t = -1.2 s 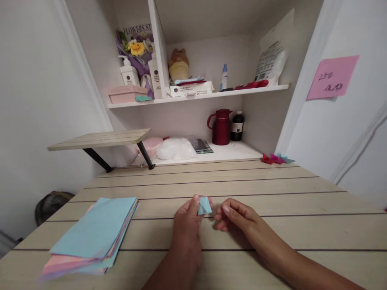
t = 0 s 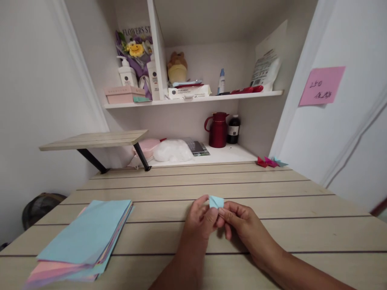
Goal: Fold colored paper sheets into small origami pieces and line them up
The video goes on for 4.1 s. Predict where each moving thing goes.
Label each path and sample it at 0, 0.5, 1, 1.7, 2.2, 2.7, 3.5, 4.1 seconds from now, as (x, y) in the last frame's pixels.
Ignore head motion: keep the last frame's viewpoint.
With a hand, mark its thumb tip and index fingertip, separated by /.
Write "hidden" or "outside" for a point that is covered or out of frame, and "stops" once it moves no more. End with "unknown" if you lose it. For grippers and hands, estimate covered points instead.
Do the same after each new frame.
small folded light blue paper: (216, 203) (215, 208) (210, 206) (218, 206) (221, 211) (218, 213) (218, 217) (220, 218)
left hand: (216, 207)/(211, 199) (218, 212)/(220, 217) (211, 209)/(213, 211) unknown
right hand: (217, 209)/(220, 227) (216, 213)/(220, 229) (217, 211)/(218, 202) (222, 210)/(220, 219) (223, 209)/(223, 226) (221, 215)/(220, 210) (221, 218)/(217, 217) (224, 222)/(220, 220)

